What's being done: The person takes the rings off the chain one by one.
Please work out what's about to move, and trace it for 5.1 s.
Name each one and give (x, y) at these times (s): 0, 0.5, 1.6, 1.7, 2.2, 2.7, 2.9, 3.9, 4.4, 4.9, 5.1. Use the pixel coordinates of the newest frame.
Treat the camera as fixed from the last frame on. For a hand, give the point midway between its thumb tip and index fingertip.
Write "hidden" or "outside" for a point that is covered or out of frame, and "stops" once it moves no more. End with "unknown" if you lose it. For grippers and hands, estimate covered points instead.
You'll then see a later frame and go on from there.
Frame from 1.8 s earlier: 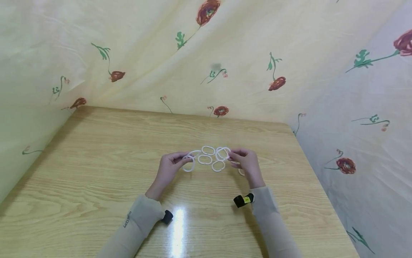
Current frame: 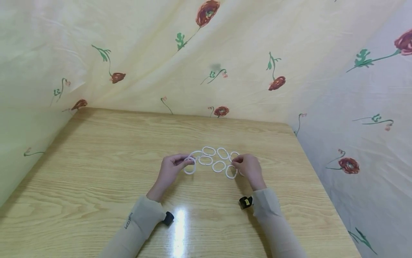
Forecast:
white plastic oval ring: (196, 156) (198, 155) (201, 155) (201, 155) (202, 154) (206, 156) (207, 156) (210, 155) (205, 153) (198, 154) (198, 154)
white plastic oval ring: (190, 166) (191, 167) (198, 168) (198, 167) (197, 166) (195, 163) (195, 161) (197, 161) (195, 156) stops
right hand: (238, 163) (218, 157) (213, 154) (214, 154) (214, 154) (217, 153) (220, 152) (223, 153) (218, 157) (210, 160) (210, 160)

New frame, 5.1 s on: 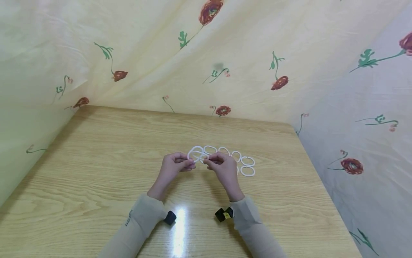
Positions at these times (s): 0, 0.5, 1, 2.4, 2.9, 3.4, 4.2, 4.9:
white plastic oval ring: (200, 153) (199, 154) (198, 155) (220, 153) (229, 156) (239, 166) (244, 179) (243, 182)
white plastic oval ring: (195, 155) (194, 154) (194, 155) (198, 166) (200, 168) (200, 169) (204, 170) (206, 170)
left hand: (199, 160) (198, 160) (197, 161) (201, 170) (203, 171) (204, 172) stops
right hand: (212, 160) (211, 161) (210, 161) (232, 158) (242, 159) (252, 168) (258, 179) (257, 182)

